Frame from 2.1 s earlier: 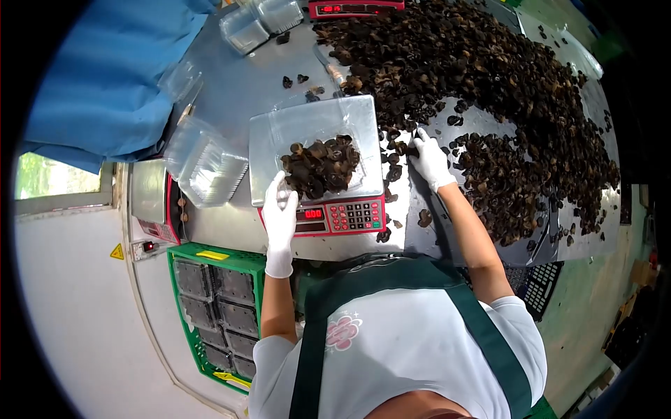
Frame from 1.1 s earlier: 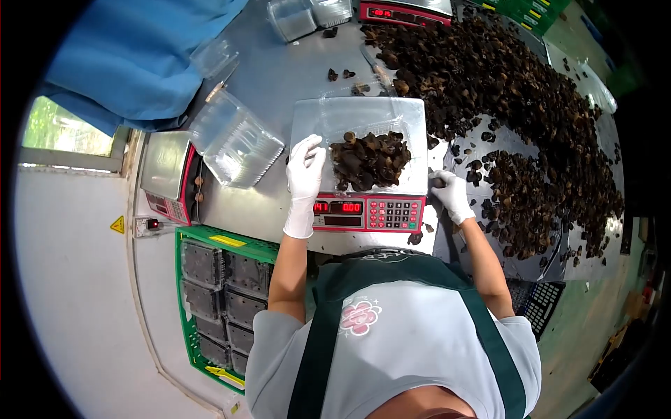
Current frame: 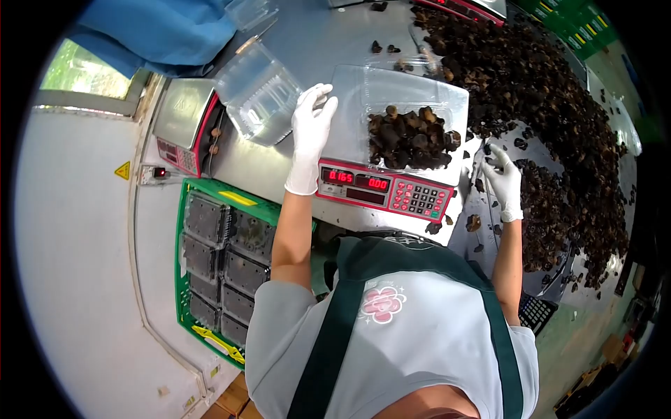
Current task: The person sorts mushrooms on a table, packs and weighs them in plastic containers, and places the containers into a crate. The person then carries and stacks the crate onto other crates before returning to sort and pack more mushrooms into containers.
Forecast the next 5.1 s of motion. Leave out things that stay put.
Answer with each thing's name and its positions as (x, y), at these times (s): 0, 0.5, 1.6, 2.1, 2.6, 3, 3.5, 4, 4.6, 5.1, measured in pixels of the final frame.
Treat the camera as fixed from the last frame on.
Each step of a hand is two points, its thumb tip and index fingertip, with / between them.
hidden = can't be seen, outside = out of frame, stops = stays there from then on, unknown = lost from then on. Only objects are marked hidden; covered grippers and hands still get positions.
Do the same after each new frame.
clear plastic clamshell container of mushrooms: (410, 137) (410, 137) (410, 137) (408, 135) (408, 135) (408, 133) (406, 133) (406, 137) (410, 142) (386, 215)
left hand: (334, 102)/(328, 88) (366, 87)/(359, 74) (353, 75)/(352, 64) (358, 101)/(365, 86) (363, 147)/(379, 113) (379, 154)/(378, 134) (376, 160)/(370, 137) (364, 158)/(353, 135) (364, 175)/(359, 159) (335, 193)/(326, 188)
right hand: (481, 166)/(490, 146) (454, 189)/(457, 179) (476, 129)/(479, 119) (447, 148)/(456, 128) (407, 167)/(426, 131) (471, 178)/(477, 166) (458, 154)/(449, 147) (451, 168)/(450, 167) (453, 182)/(458, 177) (444, 194)/(445, 198)

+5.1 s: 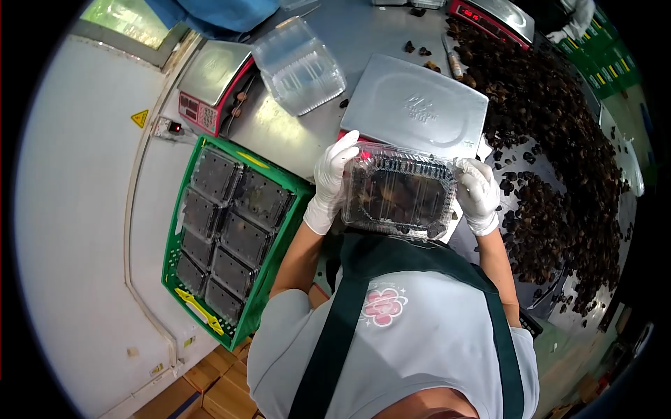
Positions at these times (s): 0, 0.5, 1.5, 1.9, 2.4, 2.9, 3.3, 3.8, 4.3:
clear plastic clamshell container of mushrooms: (399, 193) (362, 211) (191, 236) (190, 240) (190, 244) (194, 245) (194, 247) (226, 296) (275, 382)
green plastic crate with yellow latches: (228, 233) (228, 233) (228, 233) (228, 233) (228, 233) (232, 239) (230, 243) (263, 281) (293, 356)
left hand: (358, 158)/(352, 148) (308, 202)/(304, 174) (191, 248)/(180, 245) (208, 246)/(184, 243) (186, 269)/(179, 264) (193, 310)/(195, 309) (194, 313)/(199, 315) (250, 367)/(255, 364) outside/(335, 417)
right hand: (459, 176)/(461, 176) (395, 198)/(392, 192) (343, 254)/(343, 247) (382, 282)/(381, 276) (362, 266)/(363, 260) (245, 165)/(255, 146) (228, 160)/(249, 167) (235, 198)/(259, 194) (219, 312)/(234, 297)

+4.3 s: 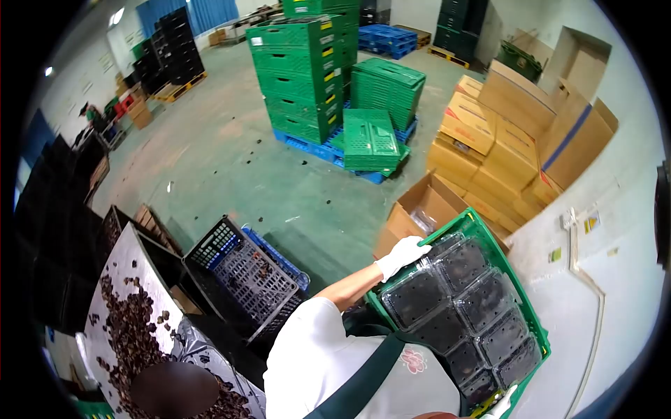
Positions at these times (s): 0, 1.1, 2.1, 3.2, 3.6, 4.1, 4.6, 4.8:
clear plastic clamshell container of mushrooms: (485, 301) (286, 68) outside (287, 2) hidden hidden hidden hidden
green plastic crate with yellow latches: (461, 319) (307, 86) (272, 11) (286, 16) (293, 19) (293, 19) hidden hidden
left hand: (429, 248)/(424, 248) (224, 75)/(229, 80) outside (243, 25)/(249, 28) (242, 25)/(246, 29) (266, 42)/(267, 42) (330, 112)/(329, 113) (358, 121)/(357, 122)
right hand: (517, 381)/(501, 393) (403, 56)/(396, 67) (328, 15)/(327, 17) (333, 4)/(333, 6) outside (332, 104)/(328, 106) (265, 203)/(266, 205) (283, 199)/(281, 201)

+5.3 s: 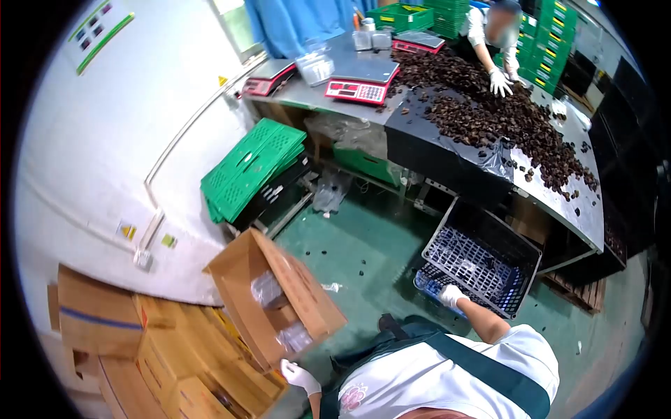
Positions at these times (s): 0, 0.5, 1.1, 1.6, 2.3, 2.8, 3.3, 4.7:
green folding plastic crate: (253, 166) (253, 166) (253, 166) (263, 153) (250, 138) (257, 159) (249, 127) (284, 101)
left hand: (288, 364)/(286, 361) (254, 215)/(253, 213) (248, 158)/(242, 156) (250, 148)/(244, 153) (235, 138)/(236, 135) (249, 184)/(248, 181) (240, 170)/(237, 172) (413, 119)/(416, 104)
right hand: (439, 297)/(441, 300) (371, 214)/(374, 217) (282, 154)/(285, 157) (256, 148)/(259, 147) (248, 147)/(256, 146) (261, 158)/(264, 157) (275, 108)/(280, 106) (427, 175)/(431, 179)

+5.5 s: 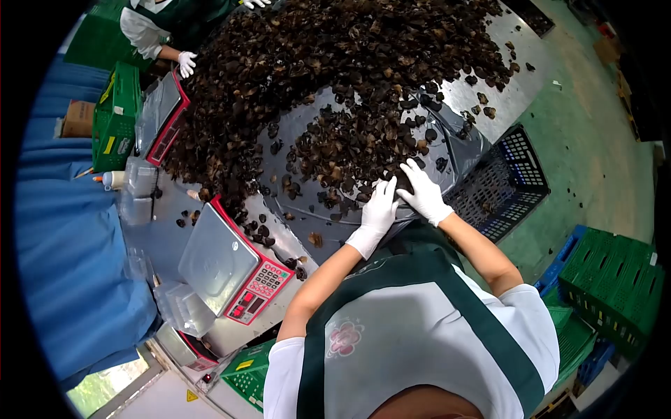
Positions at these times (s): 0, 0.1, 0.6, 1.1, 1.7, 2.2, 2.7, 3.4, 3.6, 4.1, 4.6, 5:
small heap of dark mushroom scraps: (354, 150) (355, 147) (360, 140) (344, 149) (385, 148) (508, 160) (541, 133) stops
left hand: (398, 203)/(393, 177) (403, 190)/(396, 164) (369, 84)/(355, 68) (312, 176)/(286, 165) (361, 158)/(344, 150) (481, 160)/(477, 146) (375, 169)/(360, 155) (327, 132)/(302, 117) (333, 135)/(320, 118) (429, 196)/(418, 162) (514, 202)/(515, 174) (449, 164)/(449, 151)
right hand: (399, 194)/(403, 163) (406, 184)/(405, 158) (429, 89)/(439, 68) (322, 117)/(315, 105) (355, 150)/(347, 149) (483, 156)/(475, 150) (479, 141)/(473, 129) (366, 146)/(364, 115) (340, 139)/(331, 116) (424, 178)/(411, 168) (509, 187)/(508, 170) (504, 182)/(509, 172)

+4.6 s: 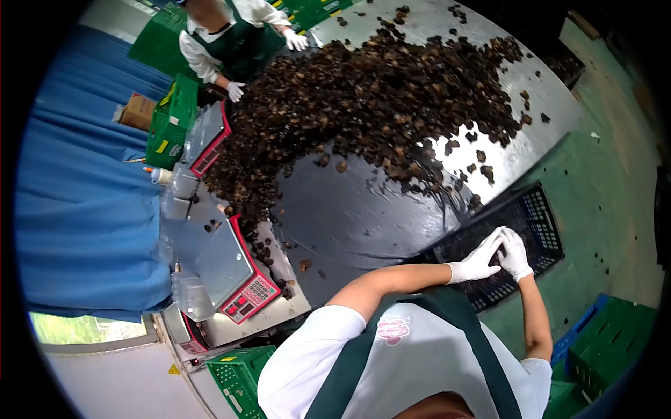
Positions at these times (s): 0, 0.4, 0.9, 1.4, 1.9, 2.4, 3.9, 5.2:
large pile of dark mushrooms: (346, 105) (346, 105) (346, 105) (379, 100) (366, 103) (349, 114) (339, 151) (332, 128)
left hand: (496, 267)/(501, 237) (421, 222)/(421, 209) (385, 238)/(378, 220) (393, 222)/(388, 201) (395, 222)/(389, 201) (396, 222)/(391, 199) (397, 222)/(391, 202) (394, 220)/(387, 199)
right hand: (500, 250)/(499, 232) (493, 245)/(499, 234) (429, 240)/(430, 223) (507, 141)/(519, 137) (490, 75)/(490, 70) (423, 54)/(420, 48) (430, 41)/(416, 34) (355, 110)/(367, 91)

